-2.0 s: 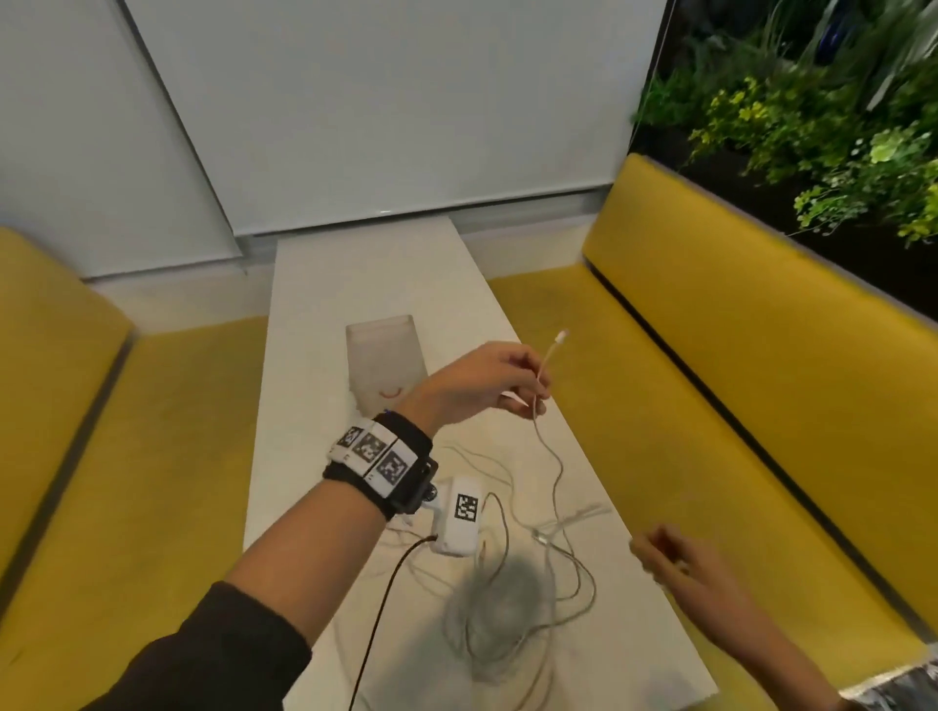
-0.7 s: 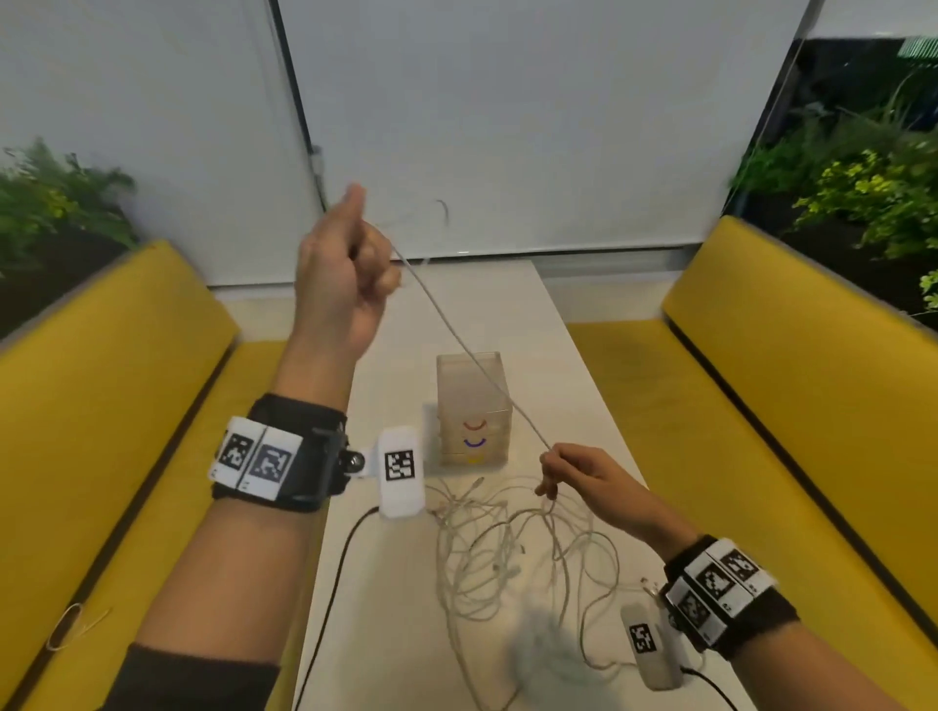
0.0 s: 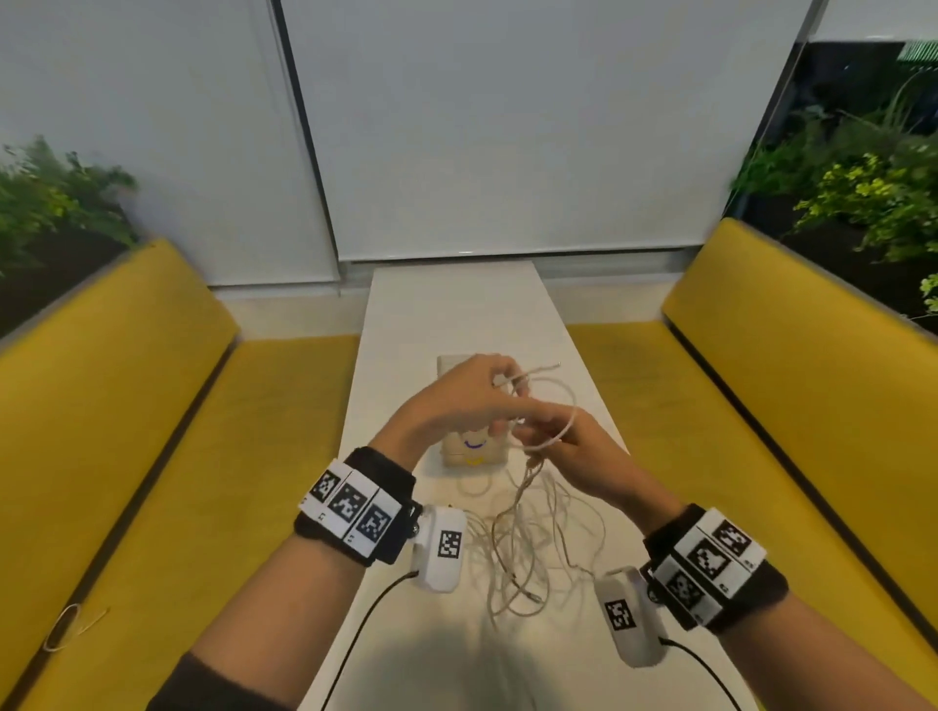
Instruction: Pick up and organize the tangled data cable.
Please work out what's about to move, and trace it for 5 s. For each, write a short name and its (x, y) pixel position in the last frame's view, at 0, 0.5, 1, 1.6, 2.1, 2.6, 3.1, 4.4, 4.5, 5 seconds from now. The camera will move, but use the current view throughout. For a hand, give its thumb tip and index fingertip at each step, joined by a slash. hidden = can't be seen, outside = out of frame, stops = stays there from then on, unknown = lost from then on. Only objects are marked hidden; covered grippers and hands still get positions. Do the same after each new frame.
bunch of white data cables: (531, 506) (510, 528) (500, 540) (514, 563) (530, 536) (498, 527) (499, 519) (521, 511) stops
left hand: (551, 410)/(528, 401) (485, 316)/(476, 317) (512, 339)/(512, 329) (451, 451)/(456, 470) (457, 517)/(447, 530) (488, 451)/(478, 455) (493, 385)/(495, 389) (368, 287)/(374, 292) (405, 311)/(401, 296) (506, 434)/(477, 431)
right hand: (519, 428)/(498, 424) (525, 470)/(531, 495) (584, 484)/(544, 458) (468, 539)/(457, 519) (486, 545)/(464, 550) (478, 478)/(474, 475) (474, 409)/(465, 425) (521, 436)/(536, 463) (521, 429)/(534, 457) (502, 417)/(494, 433)

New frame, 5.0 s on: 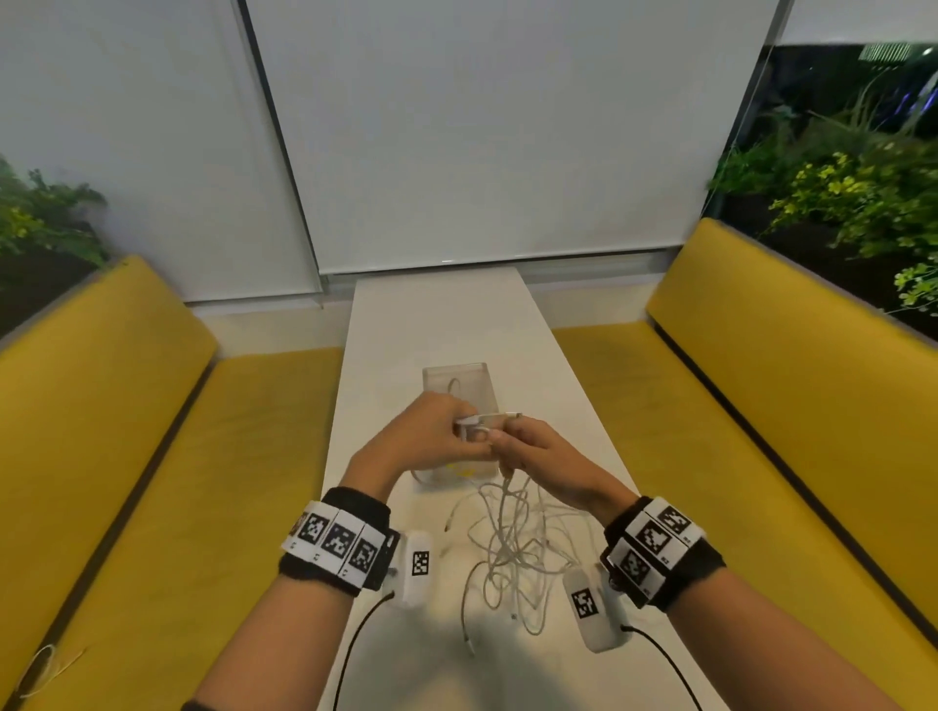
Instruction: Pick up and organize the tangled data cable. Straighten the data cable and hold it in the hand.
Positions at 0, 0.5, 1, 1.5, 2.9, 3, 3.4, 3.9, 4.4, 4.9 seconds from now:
bunch of white data cables: (516, 535) (472, 538) (479, 509) (472, 521) (442, 556) (438, 561) (427, 577) (421, 584) (457, 537) (478, 547)
left hand: (494, 451)/(464, 449) (372, 306)/(362, 321) (480, 433)/(460, 425) (481, 486)/(480, 480) (435, 437)/(409, 457) (436, 440)/(412, 462) (413, 451)/(398, 484) (417, 443)/(415, 479) (488, 441)/(482, 452) (339, 309)/(353, 328)
right hand: (489, 434)/(481, 450) (455, 465)/(457, 497) (469, 421)/(467, 444) (501, 372)/(503, 405) (487, 516)/(475, 516) (481, 523)/(472, 518) (462, 528)/(469, 529) (451, 485)/(458, 490) (472, 394)/(470, 404) (456, 458)/(462, 479)

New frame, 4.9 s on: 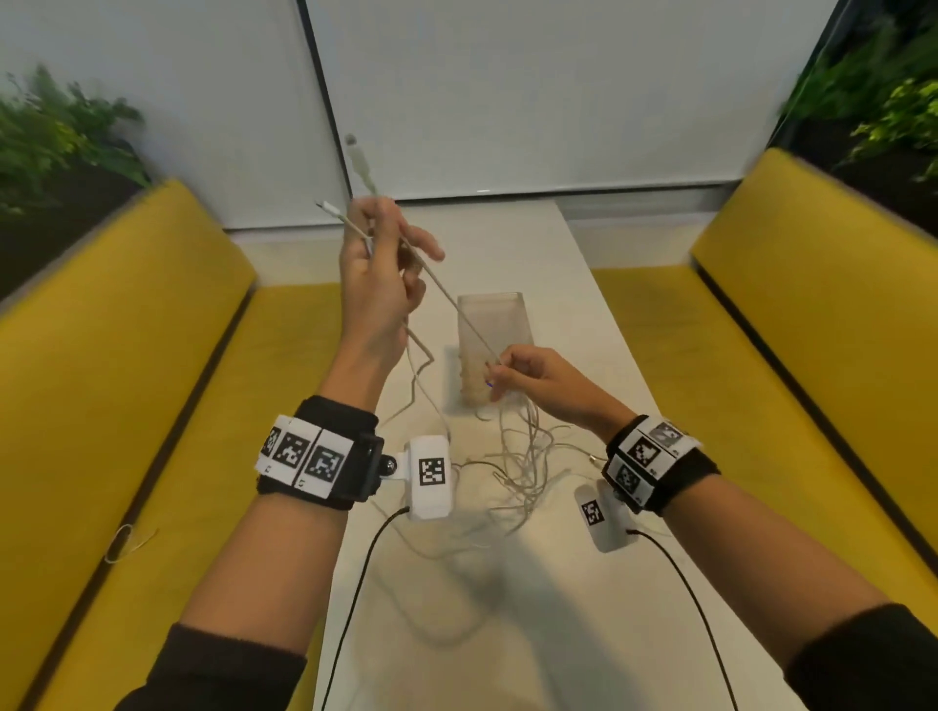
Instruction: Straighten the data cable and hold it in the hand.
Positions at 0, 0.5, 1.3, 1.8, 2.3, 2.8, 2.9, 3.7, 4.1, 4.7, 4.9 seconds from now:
bunch of white data cables: (513, 447) (502, 443) (490, 450) (485, 446) (475, 446) (484, 461) (483, 465) (485, 458) (464, 447) (463, 454) (471, 452)
left hand: (387, 203)/(401, 224) (505, 381)/(485, 378) (458, 249)/(453, 301) (409, 173)/(428, 229) (337, 92)/(373, 155) (232, 62)/(314, 80) (249, 53)/(327, 43) (372, 160)/(403, 235) (450, 295)/(428, 350) (421, 289)/(427, 346) (442, 325)/(432, 337)
right hand: (493, 370)/(498, 391) (499, 341)/(500, 347) (513, 384)/(525, 382) (483, 374)/(486, 397) (512, 466)/(511, 474) (548, 508)/(552, 508) (544, 505)/(542, 505) (537, 447)/(534, 450) (509, 423)/(505, 423) (506, 418)/(510, 436) (520, 381)/(535, 361)

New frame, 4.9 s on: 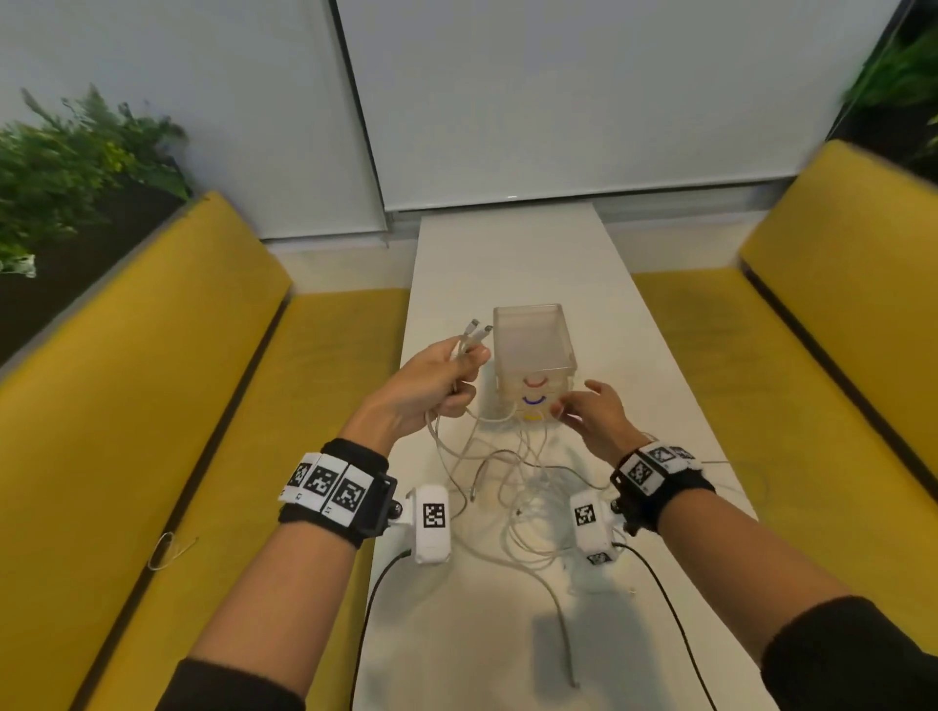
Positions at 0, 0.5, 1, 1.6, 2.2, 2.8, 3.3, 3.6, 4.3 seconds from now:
bunch of white data cables: (513, 481) (543, 498) (563, 497) (561, 486) (580, 520) (577, 476) (564, 485) (562, 480) (591, 499)
left hand: (484, 349)/(473, 361) (539, 316)/(529, 337) (493, 261)/(502, 324) (480, 221)/(461, 267) (460, 162)/(486, 243) (113, 140)/(135, 182) (442, 161)/(446, 240) (413, 117)/(395, 203) (529, 112)/(489, 214)
right hand: (563, 402)/(579, 380) (530, 360)/(519, 371) (525, 409)/(529, 384) (582, 414)/(571, 359) (522, 471)/(519, 470) (670, 483)/(695, 467) (622, 414)/(625, 439) (657, 453)/(692, 469) (622, 339)/(579, 323)

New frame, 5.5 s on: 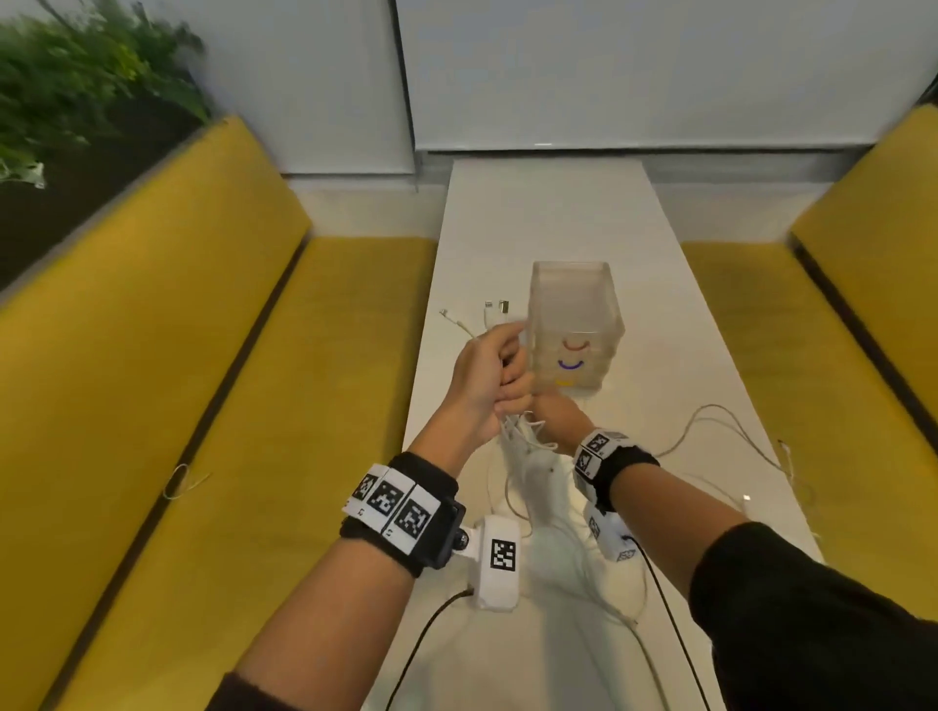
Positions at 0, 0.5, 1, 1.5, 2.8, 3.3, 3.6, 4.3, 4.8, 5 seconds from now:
bunch of white data cables: (535, 462) (518, 476) (548, 455) (584, 471) (589, 467) (590, 481) (573, 479) (565, 486) (558, 469) (536, 461)
left hand: (519, 327)/(498, 363) (494, 353)/(471, 379) (537, 312)/(537, 333) (465, 198)/(490, 258) (500, 116)/(516, 164) (525, 206)/(526, 248) (531, 253)/(531, 281) (501, 232)/(505, 267) (520, 250)/(515, 278) (499, 263)/(491, 290)
right hand: (532, 423)/(519, 421) (526, 424)/(530, 427) (537, 323)/(531, 334) (554, 376)/(560, 387) (681, 340)/(695, 404) (696, 424)/(656, 394) (753, 498)/(756, 508) (752, 469)/(776, 497) (662, 456)/(668, 458) (596, 431)/(575, 421)

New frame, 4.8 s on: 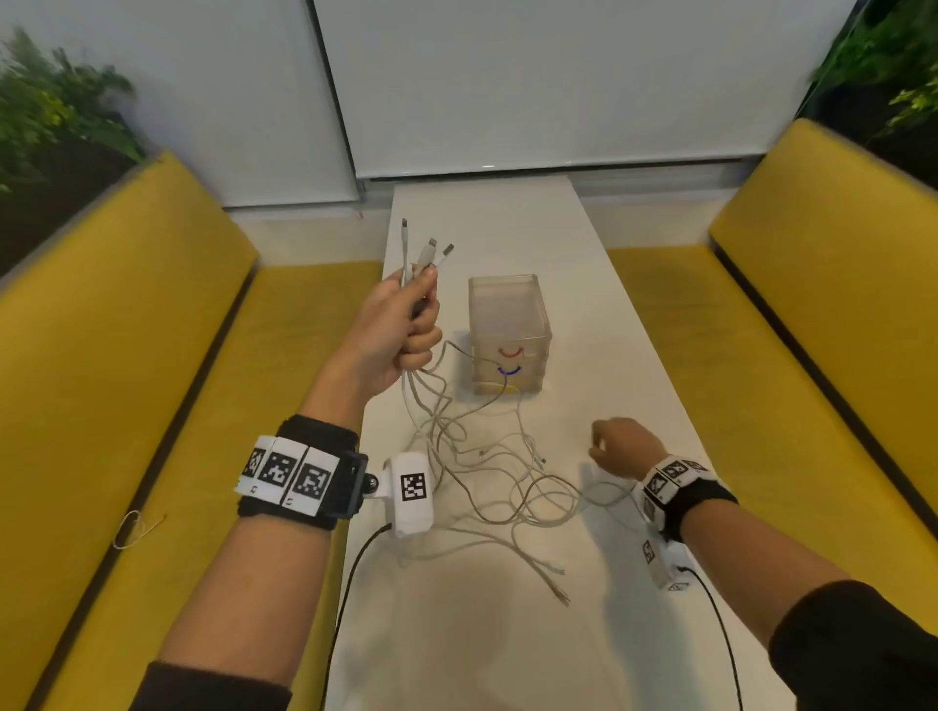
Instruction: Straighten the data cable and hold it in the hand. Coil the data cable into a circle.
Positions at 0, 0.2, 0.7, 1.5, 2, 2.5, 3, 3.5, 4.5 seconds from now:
bunch of white data cables: (481, 462) (461, 457) (435, 472) (465, 482) (500, 463) (515, 440) (489, 443) (511, 452) (442, 451)
left hand: (431, 272)/(427, 296) (415, 284)/(407, 309) (408, 318)/(397, 341) (412, 315)/(404, 337) (470, 298)/(433, 315) (392, 214)/(426, 262) (259, 163)/(309, 216) (415, 219)/(424, 283) (432, 316)/(407, 354)
right hand: (594, 445)/(600, 446) (535, 430)/(517, 422) (514, 457)/(486, 458) (549, 453)/(552, 450) (518, 271)/(518, 277) (527, 372)/(564, 388) (620, 402)/(650, 419) (567, 397)/(544, 421) (535, 421)/(538, 426)

